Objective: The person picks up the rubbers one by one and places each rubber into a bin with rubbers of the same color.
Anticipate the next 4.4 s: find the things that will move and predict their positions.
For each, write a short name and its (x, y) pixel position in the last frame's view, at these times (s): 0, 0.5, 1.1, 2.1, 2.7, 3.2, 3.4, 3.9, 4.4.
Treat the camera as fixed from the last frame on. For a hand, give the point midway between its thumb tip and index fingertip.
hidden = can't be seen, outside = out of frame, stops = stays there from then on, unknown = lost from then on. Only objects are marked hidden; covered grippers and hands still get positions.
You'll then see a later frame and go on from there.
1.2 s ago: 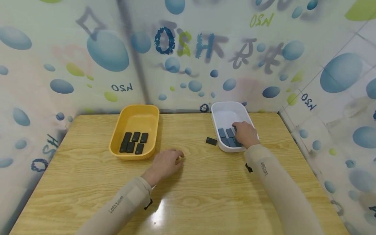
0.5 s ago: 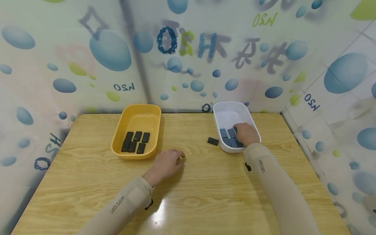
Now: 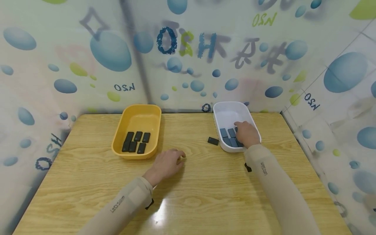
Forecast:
left hand: (181, 160) (182, 159) (183, 158) (193, 152) (202, 147) (209, 144) (210, 142) stops
right hand: (234, 128) (227, 129) (216, 141) (214, 162) (213, 168) (213, 170) stops

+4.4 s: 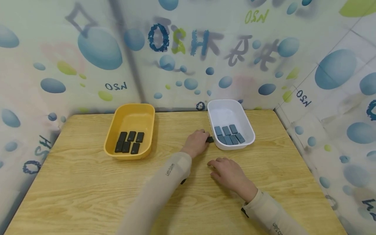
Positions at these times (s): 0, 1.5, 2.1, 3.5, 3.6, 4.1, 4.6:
black rectangular rubber: (210, 139) (198, 144) (193, 143) (154, 121) (150, 119) (142, 115) hidden
left hand: (206, 140) (195, 145) (192, 144) (154, 122) (150, 120) (140, 116) unknown

